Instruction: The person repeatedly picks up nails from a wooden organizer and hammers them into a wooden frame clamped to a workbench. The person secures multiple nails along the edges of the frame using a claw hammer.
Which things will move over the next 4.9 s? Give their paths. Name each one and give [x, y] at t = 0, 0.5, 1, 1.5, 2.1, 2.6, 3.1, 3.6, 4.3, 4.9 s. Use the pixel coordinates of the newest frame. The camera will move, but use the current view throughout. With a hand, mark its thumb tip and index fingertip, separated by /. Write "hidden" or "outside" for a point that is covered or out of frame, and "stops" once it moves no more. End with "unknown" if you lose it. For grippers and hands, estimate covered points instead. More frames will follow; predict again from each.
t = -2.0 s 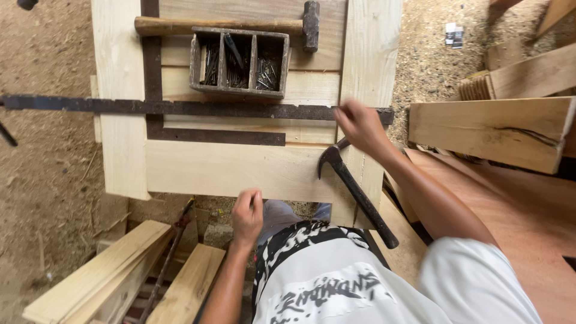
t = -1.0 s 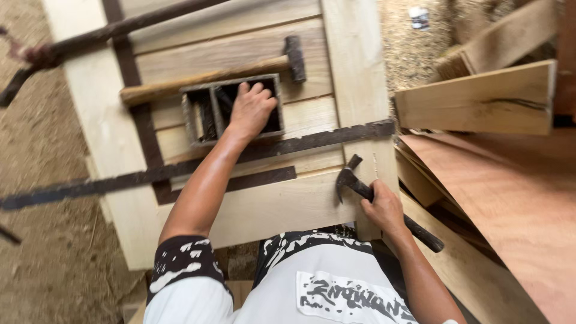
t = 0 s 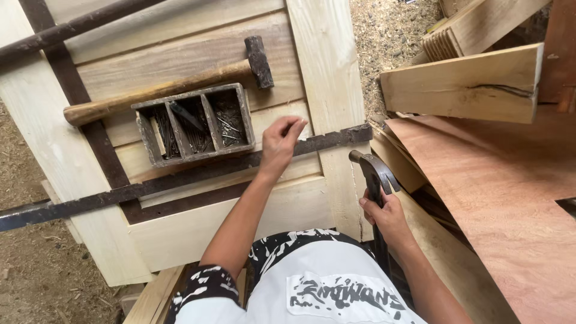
black claw hammer: [376, 200] [377, 192] [387, 201] [370, 170] [352, 82] [329, 65] [330, 63] [329, 66] [327, 57] [326, 77]
small steel nail: [304, 122] [290, 49] [303, 47] [298, 46] [300, 44] [299, 48] [300, 46] [298, 50] [300, 50] hidden
left hand: [303, 122]/[306, 123] [293, 49]/[296, 55] [303, 47]/[305, 47] [298, 47]/[300, 44] [299, 45]/[301, 41] [298, 48]/[300, 42] [299, 47]/[301, 42] [300, 47]/[301, 38] [304, 85]/[302, 78] [302, 89]/[301, 83]
right hand: [360, 200]/[365, 201] [361, 199]/[364, 199] [369, 205]/[372, 203] [359, 166]/[356, 174] [343, 83]/[344, 84] [317, 64]/[330, 59] [320, 60]/[332, 56] [320, 58]/[334, 55] [323, 56]/[330, 53] [319, 68]/[329, 67]

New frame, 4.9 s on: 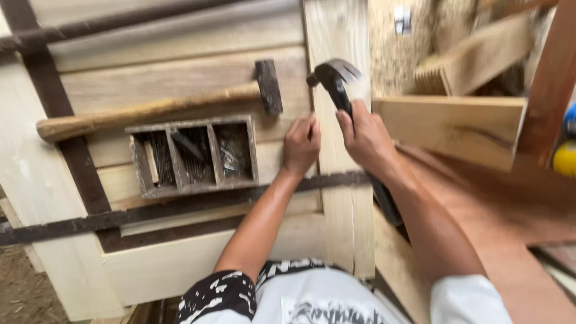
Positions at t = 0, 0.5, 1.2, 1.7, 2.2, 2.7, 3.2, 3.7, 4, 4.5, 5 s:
black claw hammer: [352, 123] [368, 99] [361, 149] [375, 220] [338, 272] [340, 281] [330, 273] [252, 278] [218, 284] [159, 269] [59, 227]
sledgehammer with wooden handle: [167, 107] [167, 107] [167, 107] [167, 107] [167, 107] [167, 107] [167, 107] [167, 107] [147, 104] [142, 95] [142, 95]
small steel nail: hidden hidden hidden hidden hidden hidden hidden [136, 164] [82, 154] outside outside
left hand: [317, 122]/[316, 115] [318, 117]/[317, 110] [315, 121]/[316, 117] [264, 172]/[268, 167] [231, 141]/[233, 143] [236, 139]/[240, 141] [154, 149]/[160, 144] [123, 159]/[131, 160] [24, 139]/[32, 139] outside outside
right hand: [342, 110]/[351, 108] [361, 107]/[366, 105] [344, 132]/[356, 127] [359, 215]/[364, 219] [322, 267]/[327, 259] [325, 273]/[329, 270] [315, 269]/[317, 268] [239, 274]/[243, 275] [207, 283]/[209, 283] [149, 274]/[154, 273] [50, 231]/[54, 223]

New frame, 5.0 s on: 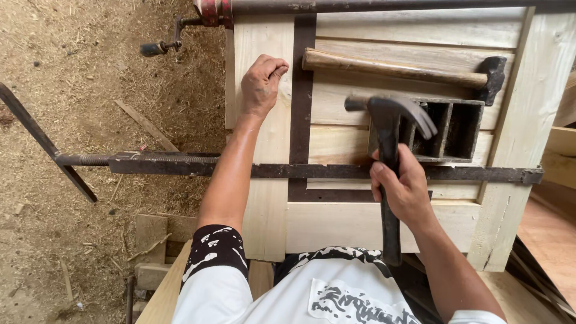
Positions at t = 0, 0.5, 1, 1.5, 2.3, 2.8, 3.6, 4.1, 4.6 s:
black claw hammer: [389, 162] [355, 110] [338, 95] [333, 88] [327, 88] [350, 78] [343, 85] [331, 90] [384, 224]
left hand: [285, 68]/[286, 66] [288, 67]/[288, 65] [289, 68]/[288, 65] [289, 69]/[291, 66] [285, 70]/[278, 71] [277, 80]/[272, 84] [257, 81]/[265, 77] [256, 78]/[265, 70] [263, 84]/[267, 79]
right hand: [378, 164]/[377, 159] [346, 111]/[344, 110] [328, 98]/[333, 95] [322, 89]/[327, 90] [318, 94]/[324, 88] [330, 76]/[333, 80] [334, 95]/[334, 97] [326, 96]/[324, 86] [368, 226]/[365, 226]

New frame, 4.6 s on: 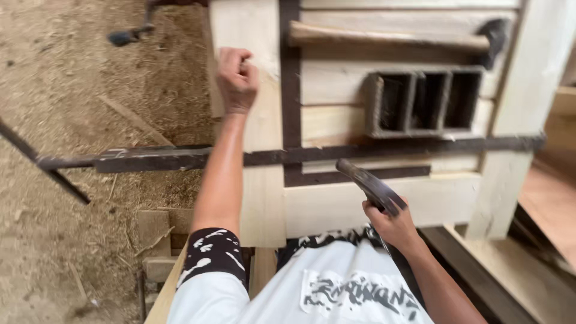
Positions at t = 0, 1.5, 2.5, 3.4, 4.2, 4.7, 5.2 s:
black claw hammer: [383, 202] [503, 248] [565, 228] outside outside outside outside
small steel nail: hidden hidden [487, 222] [519, 207] [519, 207] stops
left hand: [245, 64]/[249, 59] [492, 126]/[490, 128] [462, 214]/[461, 212] [490, 193]/[488, 190] stops
right hand: [367, 206]/[364, 205] [493, 248]/[491, 243] [552, 226]/[553, 229] [564, 206]/[564, 207] [568, 204]/[570, 199] [567, 211]/[570, 200] [569, 216]/[567, 199]

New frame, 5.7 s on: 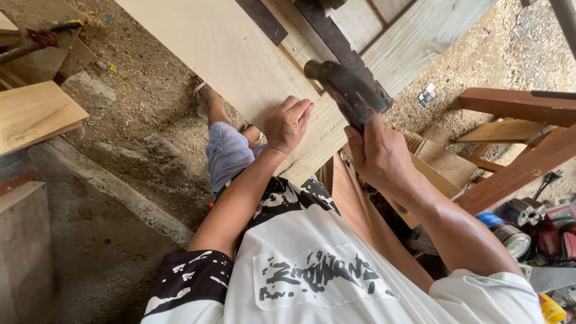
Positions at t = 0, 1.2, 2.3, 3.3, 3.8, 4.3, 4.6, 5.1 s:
black claw hammer: [364, 126] [355, 124] [354, 135] [334, 172] [327, 168] [345, 174] [357, 169] [364, 161]
left hand: [310, 109]/[310, 105] [277, 99]/[274, 103] [275, 92]/[272, 97] outside outside outside [261, 106]/[259, 103] [283, 135]/[283, 130]
right hand: [351, 131]/[360, 126] [341, 129]/[351, 131] [341, 134]/[349, 133] [326, 162]/[338, 162] [318, 160]/[329, 165] [339, 164]/[346, 161] [349, 160]/[357, 161] [353, 153]/[363, 157]

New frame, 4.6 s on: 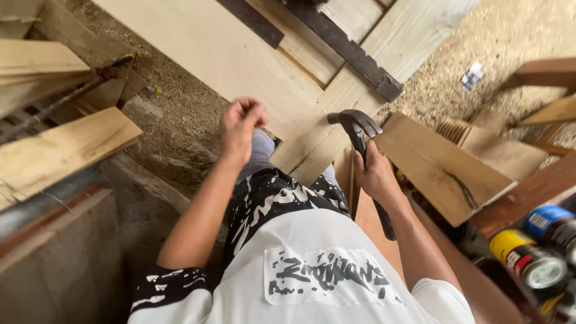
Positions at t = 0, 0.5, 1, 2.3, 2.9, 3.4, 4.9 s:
black claw hammer: [365, 160] [372, 152] [350, 144] [315, 140] [316, 149] [322, 152] [335, 163]
small steel nail: hidden [280, 136] [278, 139] [267, 139] [265, 146] hidden hidden
left hand: [262, 105]/[260, 103] [289, 131]/[288, 127] [291, 132]/[291, 127] [288, 131]/[285, 128] [263, 132]/[258, 129] [267, 129]/[280, 125] [266, 128]/[282, 124]
right hand: [356, 152]/[365, 152] [358, 144]/[371, 147] [333, 146]/[343, 140] [306, 151]/[317, 143] [300, 153]/[308, 132] [305, 154]/[315, 147] [322, 159]/[331, 149]

